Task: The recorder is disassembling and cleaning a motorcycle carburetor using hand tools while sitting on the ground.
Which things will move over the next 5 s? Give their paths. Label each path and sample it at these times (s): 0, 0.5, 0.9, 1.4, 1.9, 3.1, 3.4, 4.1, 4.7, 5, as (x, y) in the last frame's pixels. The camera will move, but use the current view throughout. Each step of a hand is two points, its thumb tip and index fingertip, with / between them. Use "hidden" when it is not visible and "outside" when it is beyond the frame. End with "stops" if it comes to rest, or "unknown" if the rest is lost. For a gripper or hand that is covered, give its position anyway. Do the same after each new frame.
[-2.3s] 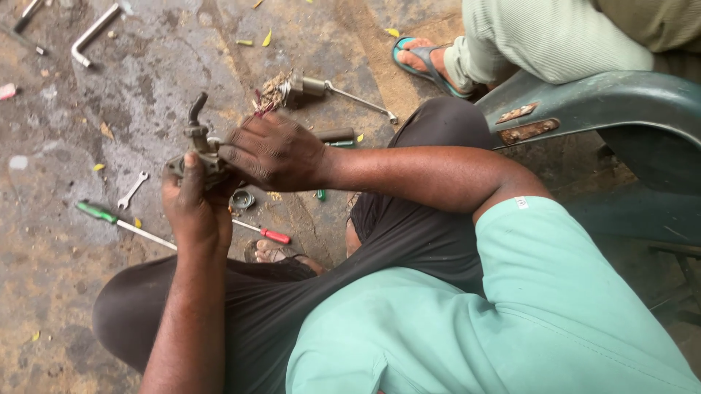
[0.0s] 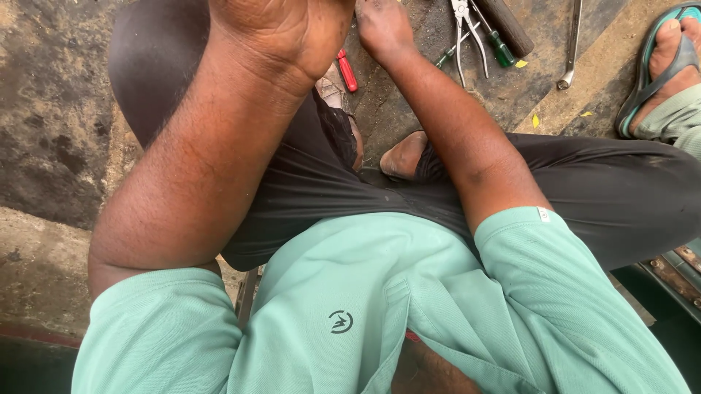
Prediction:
metal carburetor body: hidden outside outside outside (470, 73) (477, 78) (471, 86) (473, 88) (474, 91) (477, 99)
small brass screw: hidden hidden hidden hidden hidden (522, 64) (515, 69) (550, 54) (583, 39) (576, 75)
left hand: outside outside outside outside (514, 17)/(515, 22) (515, 39)/(513, 43) (503, 43)/(499, 50) (524, 47)/(508, 47) (530, 7)/(512, 47) (521, 20)/(535, 35)
right hand: (370, 17)/(364, 4) (354, 41)/(350, 27) (357, 28)/(357, 24) outside (585, 49)/(575, 23) (533, 86)/(544, 66) (526, 92)/(538, 69) (524, 86)/(541, 58) (591, 51)/(607, 16) (586, 93)/(609, 82)

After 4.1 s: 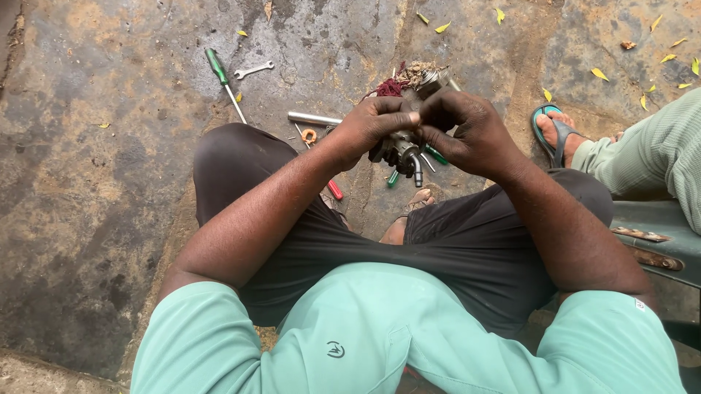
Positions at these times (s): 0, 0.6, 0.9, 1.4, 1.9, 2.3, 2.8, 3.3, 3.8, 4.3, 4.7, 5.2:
metal carburetor body: (400, 146) (396, 141) (396, 140) (394, 154) (392, 158) (393, 159) (389, 161) (388, 169) (391, 167) (386, 164) (378, 169) (376, 173)
small brass screw: (422, 112) (433, 103) (431, 113) (405, 130) (392, 128) (394, 133) hidden hidden hidden hidden hidden hidden
left hand: (413, 116)/(412, 124) (400, 92)/(411, 120) (392, 92)/(417, 110) (398, 107)/(425, 122) (389, 101)/(424, 108) (390, 101)/(423, 115) (393, 101)/(419, 124) (396, 97)/(420, 122) (404, 99)/(421, 116) (384, 95)/(406, 120) (378, 96)/(400, 121) (378, 101)/(395, 126)
right hand: (419, 131)/(420, 115) (440, 107)/(438, 92) (441, 120)/(446, 111) (408, 138)/(413, 134) (398, 140)/(405, 134) (399, 144)/(405, 136) (395, 143)/(406, 138) (394, 149)/(400, 136) (402, 150)/(403, 134) (396, 149)/(396, 135) (387, 157)/(393, 140) (386, 157)/(389, 140)

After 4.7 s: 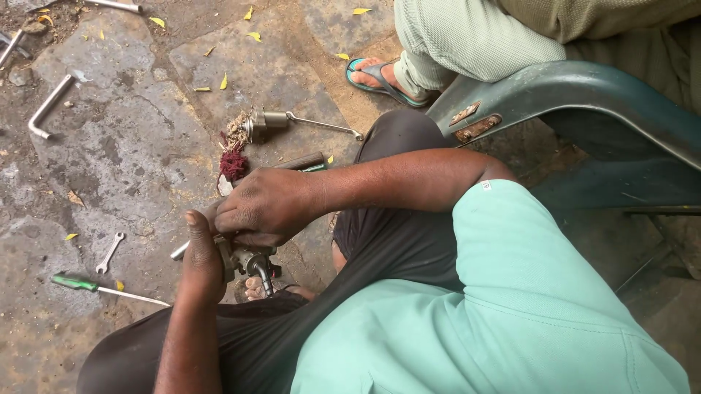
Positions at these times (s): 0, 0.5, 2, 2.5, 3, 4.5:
left hand: (184, 215)/(239, 197) (190, 216)/(241, 203) (194, 216)/(238, 207) (196, 217)/(240, 203) (204, 215)/(245, 205) (204, 208)/(247, 193)

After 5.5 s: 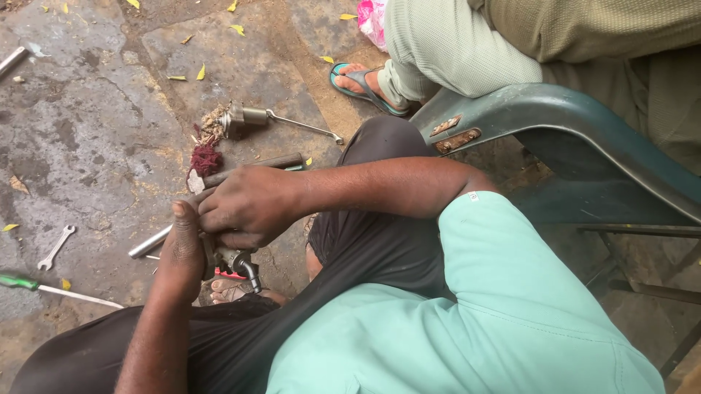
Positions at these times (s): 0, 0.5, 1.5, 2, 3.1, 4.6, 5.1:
metal carburetor body: (230, 257) (228, 253) (234, 249) (236, 246) (222, 231) hidden (135, 259)
left hand: (171, 204)/(219, 189) (174, 204)/(214, 189) (177, 200)/(220, 188) (184, 198)/(228, 191) (156, 193)/(203, 182) unknown
right hand: (222, 244)/(214, 231) (222, 243)/(213, 231) (227, 239)/(212, 226) (231, 232)/(211, 220) (238, 230)/(177, 216) unknown

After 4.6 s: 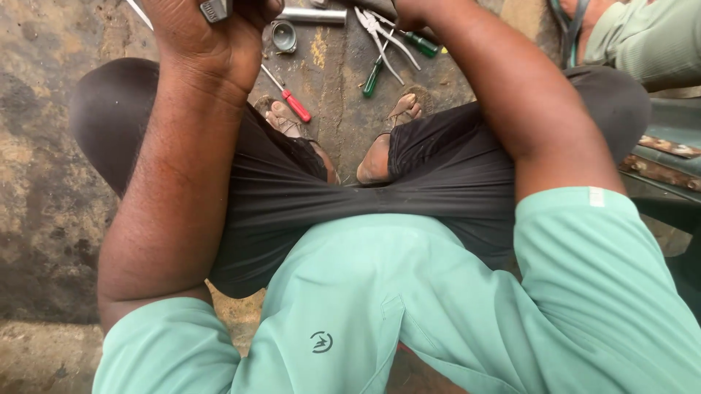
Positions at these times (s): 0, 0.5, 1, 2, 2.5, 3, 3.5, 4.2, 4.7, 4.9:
metal carburetor body: hidden (243, 15) (241, 30) (212, 35) (198, 30) (168, 84) (193, 119) outside (147, 347) (178, 318)
short dark green screwdriver: (375, 72) (375, 72) (375, 72) (375, 72) (339, 96) (351, 75) (379, 29) outside outside outside

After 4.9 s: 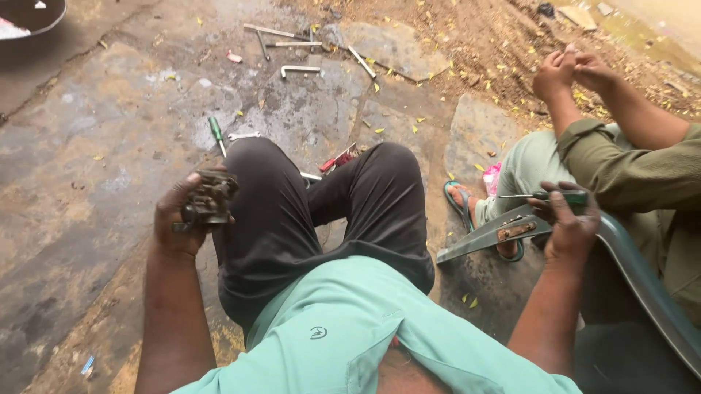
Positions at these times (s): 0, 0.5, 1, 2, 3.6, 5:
metal carburetor body: (208, 200) (230, 194) (243, 229) (249, 248) (264, 255) (264, 243)
short dark green screwdriver: (556, 197) (456, 209) (400, 209) (410, 181) (283, 204) (327, 146)
left hand: (190, 176)/(219, 168) (182, 162)/(256, 171) (211, 202)/(259, 212) (243, 253)/(255, 223) (268, 249)/(265, 259) (280, 250)/(266, 239)
right hand: (554, 192)/(559, 183) (452, 205)/(454, 198) (398, 224)/(401, 222) (366, 239)/(368, 232) (291, 231)/(296, 218) (303, 233)/(309, 212)

